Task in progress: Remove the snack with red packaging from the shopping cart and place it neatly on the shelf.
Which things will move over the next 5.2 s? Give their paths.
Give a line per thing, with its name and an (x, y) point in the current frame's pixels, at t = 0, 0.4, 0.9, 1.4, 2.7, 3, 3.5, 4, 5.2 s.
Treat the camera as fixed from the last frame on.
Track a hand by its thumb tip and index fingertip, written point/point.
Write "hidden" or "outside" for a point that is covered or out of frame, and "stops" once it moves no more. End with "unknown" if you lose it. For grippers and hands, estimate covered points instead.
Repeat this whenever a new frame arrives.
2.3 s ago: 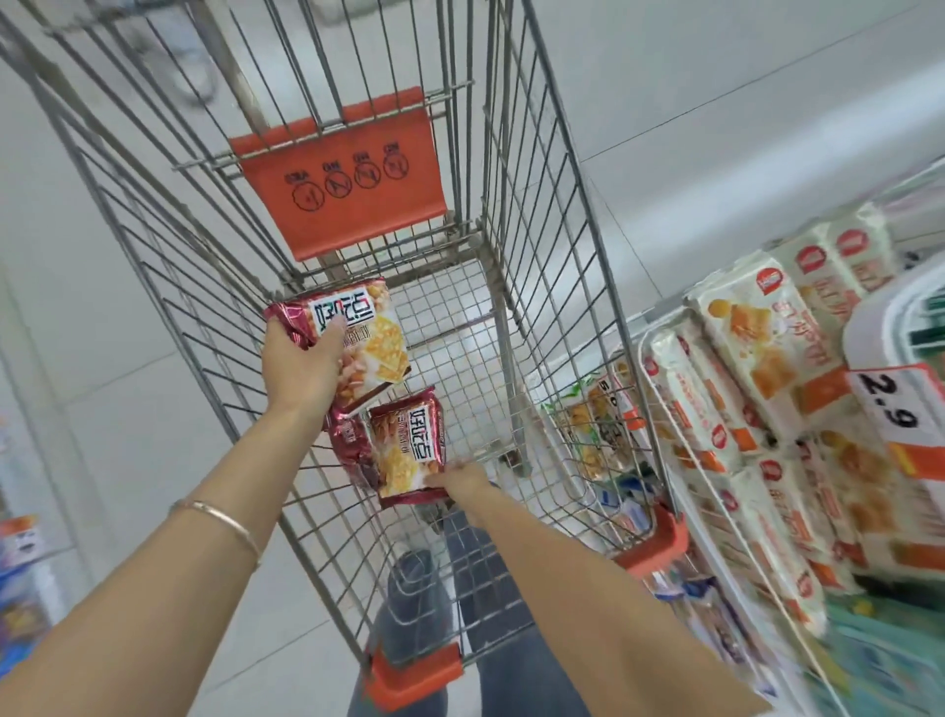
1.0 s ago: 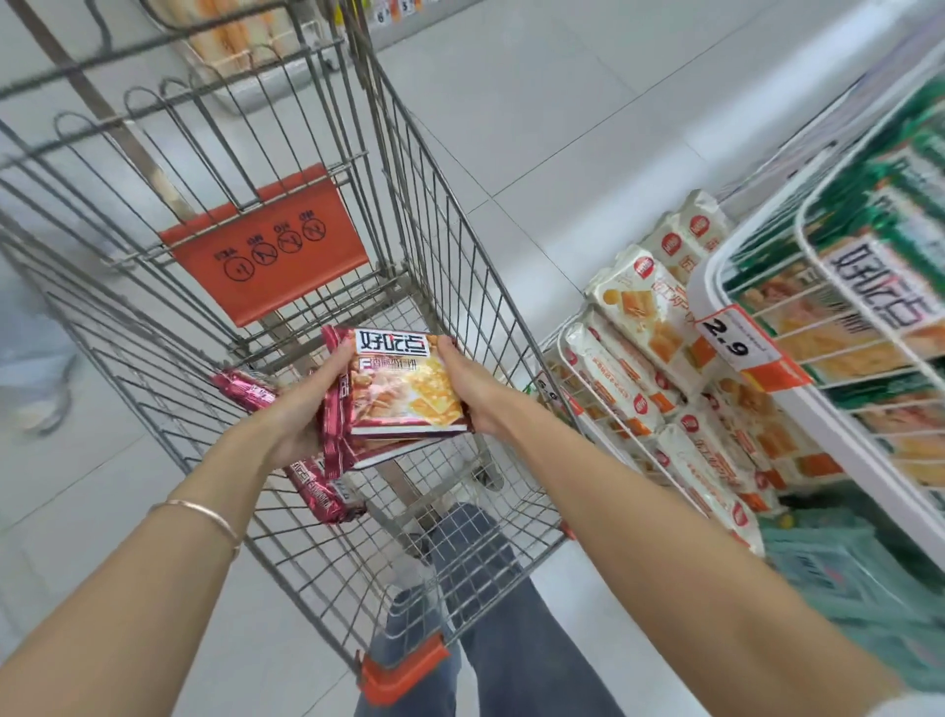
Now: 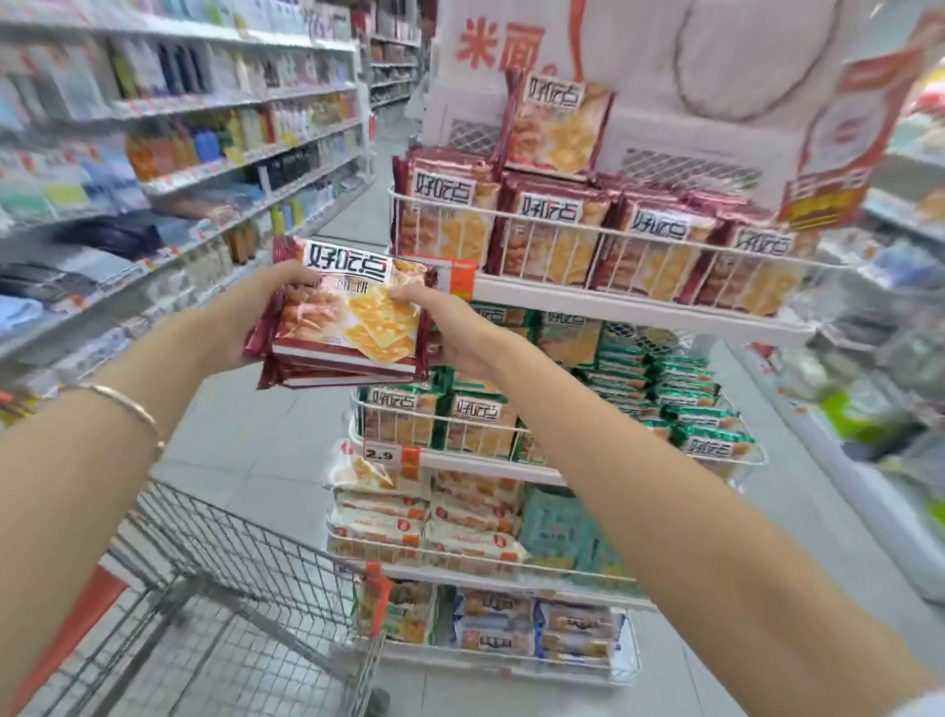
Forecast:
red cracker packet: (340, 370) (518, 208) hidden hidden hidden hidden hidden hidden hidden
red cracker packet: (351, 310) (539, 141) (567, 136) (565, 139) (573, 143) stops
left hand: (318, 280)/(327, 300) (515, 105)/(522, 136) (567, 129)/(542, 136) (555, 138)/(532, 114) (251, 358)/(232, 344) (109, 624)/(101, 633) outside outside outside
right hand: (375, 293)/(378, 311) (569, 111)/(558, 154) (582, 162)/(600, 137) (580, 164)/(594, 140) (354, 369)/(350, 341) (256, 593)/(236, 558) (237, 657)/(234, 644) (241, 641)/(237, 645) outside

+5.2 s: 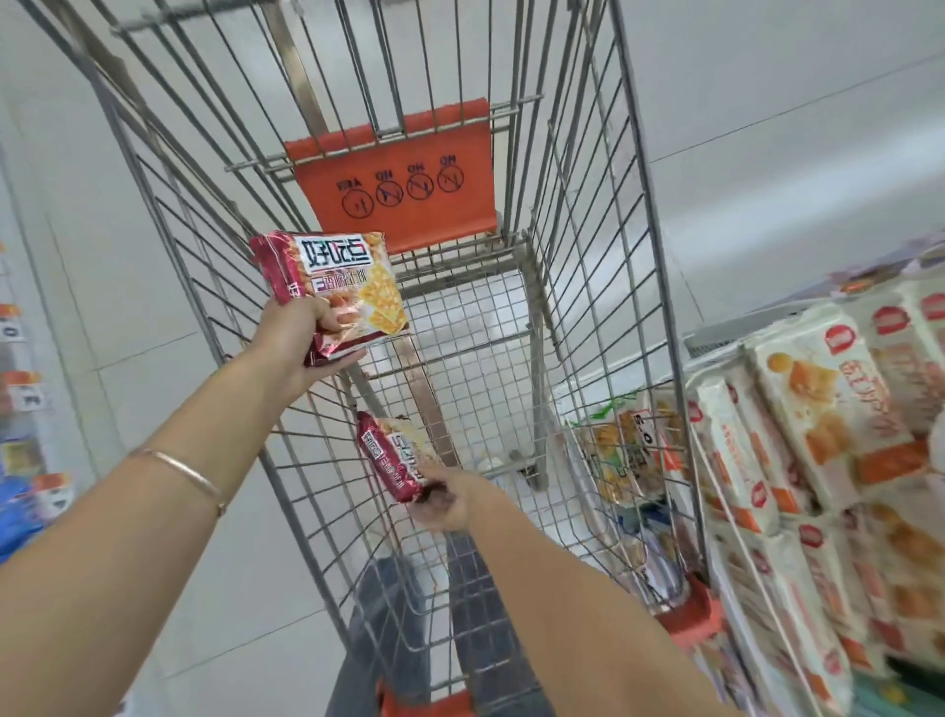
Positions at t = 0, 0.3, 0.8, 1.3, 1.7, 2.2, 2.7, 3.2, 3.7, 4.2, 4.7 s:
red cracker packet: (334, 291) (336, 267) (365, 275) (386, 329) (486, 393) hidden hidden hidden hidden hidden hidden
red cracker packet: (396, 455) (468, 396) (470, 341) (476, 346) (552, 284) hidden hidden hidden hidden hidden hidden
left hand: (329, 339)/(329, 299) (332, 316)/(324, 268) (389, 246)/(379, 290) (426, 323)/(409, 342) (503, 261)/(467, 307) unknown
right hand: (408, 479)/(413, 486) (512, 401)/(510, 393) (437, 274)/(405, 272) (434, 283)/(450, 163) (588, 256)/(545, 301) unknown

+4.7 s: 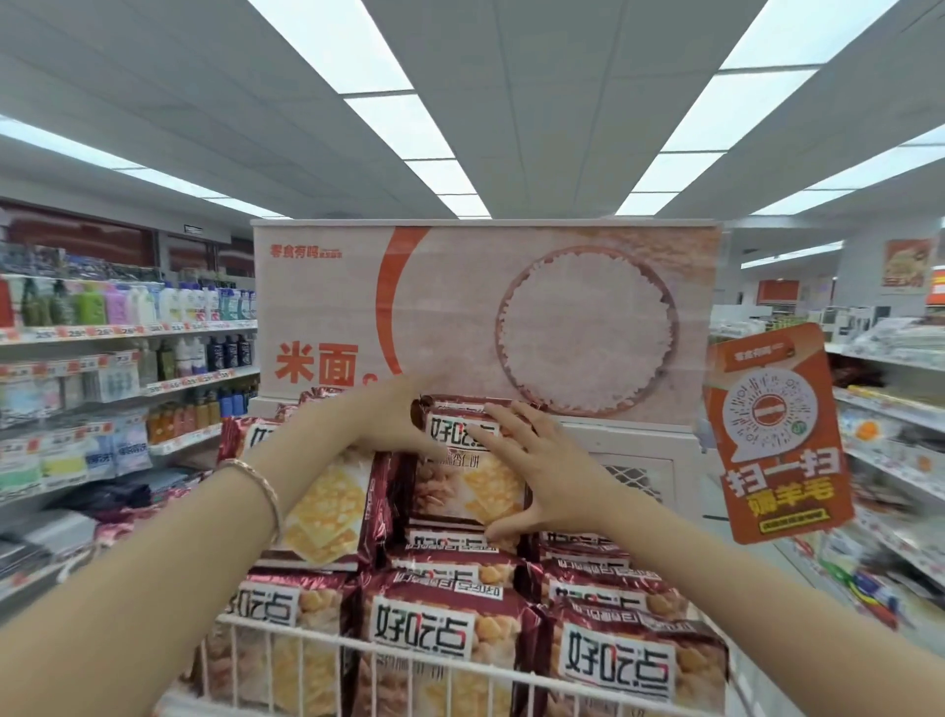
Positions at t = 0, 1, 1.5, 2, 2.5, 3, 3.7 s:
left hand: (450, 460)/(451, 368) (280, 524)/(294, 430) (412, 464)/(433, 388) (386, 455)/(387, 367) (277, 521)/(272, 419) (216, 606)/(226, 500) (266, 600)/(275, 496)
right hand: (482, 535)/(469, 423) (299, 519)/(308, 434) (460, 469)/(477, 390) (447, 479)/(470, 395) (303, 545)/(303, 460) (369, 610)/(405, 534) (307, 628)/(331, 534)

